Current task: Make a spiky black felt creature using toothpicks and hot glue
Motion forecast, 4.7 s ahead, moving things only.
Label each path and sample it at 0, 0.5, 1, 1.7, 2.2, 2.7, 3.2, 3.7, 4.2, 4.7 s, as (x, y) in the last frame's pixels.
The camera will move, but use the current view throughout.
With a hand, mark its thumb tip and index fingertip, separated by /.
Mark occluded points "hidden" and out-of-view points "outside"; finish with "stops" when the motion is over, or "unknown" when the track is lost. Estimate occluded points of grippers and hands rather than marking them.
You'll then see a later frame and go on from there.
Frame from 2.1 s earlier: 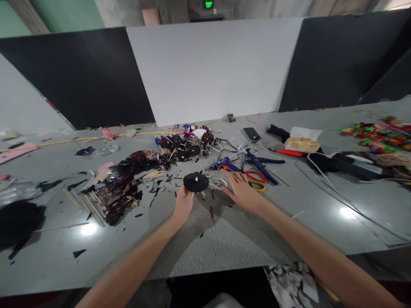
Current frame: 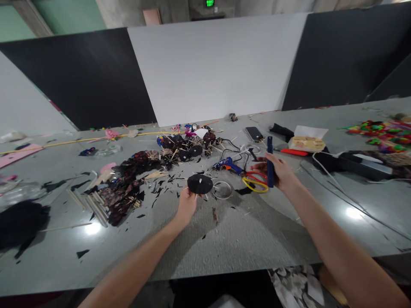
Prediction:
blue-handled cutting pliers: (270, 163) (248, 176) (229, 194) (226, 197) (225, 196) (224, 193) (223, 192) (224, 193) (230, 191) (231, 193)
right hand: (263, 155)/(261, 160) (240, 181)/(240, 179) (222, 205)/(225, 201) (220, 210)/(222, 203) (221, 208)/(220, 202) (218, 204)/(219, 198) (218, 201)/(220, 200) (218, 201)/(219, 197) (220, 198)/(227, 199) (221, 202)/(225, 200)

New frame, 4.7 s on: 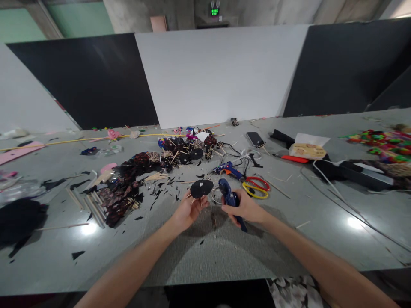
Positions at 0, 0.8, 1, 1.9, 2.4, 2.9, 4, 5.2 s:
right hand: (220, 207)/(224, 205) (218, 213)/(220, 209) (218, 212)/(219, 207) (218, 210)/(219, 205) (224, 198)/(227, 197) (222, 201)/(223, 196) (218, 213)/(219, 205) (218, 212)/(221, 206)

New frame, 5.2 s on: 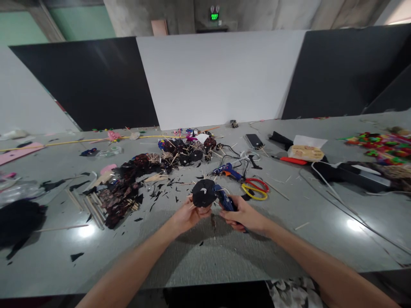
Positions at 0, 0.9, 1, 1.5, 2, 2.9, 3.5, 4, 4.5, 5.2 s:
black felt disc with toothpicks: (204, 193) (210, 202) (210, 202) (211, 204) (211, 204) (210, 203) (210, 200) (209, 197) (204, 194) (207, 197)
blue-handled cutting pliers: (227, 203) (238, 207) (239, 208) (237, 211) (237, 211) (236, 209) (234, 209) (236, 203) (239, 209) (240, 209)
left hand: (207, 200)/(198, 208) (213, 208)/(210, 204) (214, 209)/(211, 204) (212, 210)/(209, 205) (215, 211)/(212, 206) (214, 210)/(210, 204) (212, 208)/(210, 203) (212, 205)/(209, 196) (207, 200)/(201, 202) (206, 201)/(206, 198)
right hand: (218, 213)/(221, 208) (228, 206)/(224, 198) (227, 207)/(223, 198) (228, 211)/(225, 206) (230, 212)/(228, 212) (229, 211)/(227, 214) (226, 211)/(239, 220) (227, 203)/(226, 204) stops

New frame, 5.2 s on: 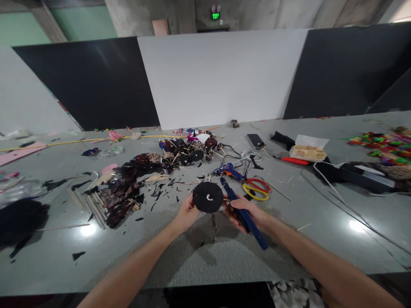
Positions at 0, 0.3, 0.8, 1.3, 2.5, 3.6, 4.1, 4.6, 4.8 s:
black felt disc with toothpicks: (207, 197) (206, 194) (200, 190) (206, 194) (208, 194) (206, 193) (204, 191) (208, 194) (209, 196)
blue-handled cutting pliers: (241, 210) (240, 210) (236, 213) (234, 216) (234, 210) (235, 203) (239, 209) (238, 211) (237, 212)
left hand: (207, 201)/(207, 198) (205, 199)/(203, 197) (201, 195)/(197, 197) (206, 200)/(205, 201) (212, 201)/(209, 202) (210, 200)/(208, 198) (207, 197)/(200, 199) unknown
right hand: (230, 202)/(227, 207) (230, 204)/(226, 207) (226, 211)/(225, 208) (223, 213)/(222, 210) (224, 208)/(222, 209) (225, 201)/(228, 207) (229, 199)/(225, 203) (227, 201)/(225, 205) (226, 204)/(225, 207)

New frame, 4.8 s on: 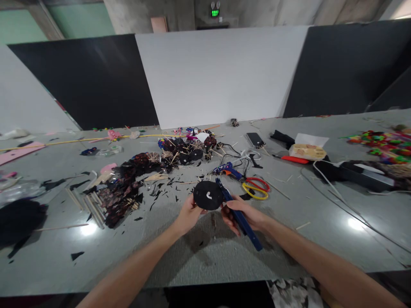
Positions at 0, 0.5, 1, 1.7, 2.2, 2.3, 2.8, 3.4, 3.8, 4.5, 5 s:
right hand: (226, 203)/(224, 206) (225, 203)/(220, 206) (225, 203)/(220, 208) (225, 204)/(220, 208) (223, 204)/(226, 212) (222, 206)/(222, 211) (232, 195)/(223, 200) (233, 198)/(223, 203) (229, 204)/(226, 213) (228, 206)/(224, 215) (228, 206)/(222, 214)

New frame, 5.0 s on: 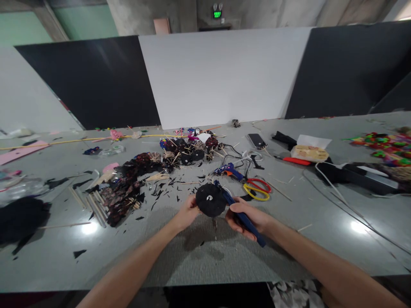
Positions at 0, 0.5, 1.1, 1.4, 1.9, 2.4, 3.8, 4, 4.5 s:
left hand: (210, 206)/(208, 203) (211, 208)/(208, 203) (211, 207)/(205, 204) (210, 207)/(205, 204) (207, 207)/(204, 200) (209, 210)/(207, 201) (208, 208)/(205, 202) (204, 206)/(200, 198) (203, 205)/(200, 197)
right hand: (229, 207)/(223, 214) (229, 206)/(222, 213) (226, 209)/(220, 204) (226, 211)/(222, 208) (235, 202)/(222, 203) (236, 206)/(220, 208) (230, 210)/(224, 212) (229, 211)/(224, 212) (227, 214)/(220, 209)

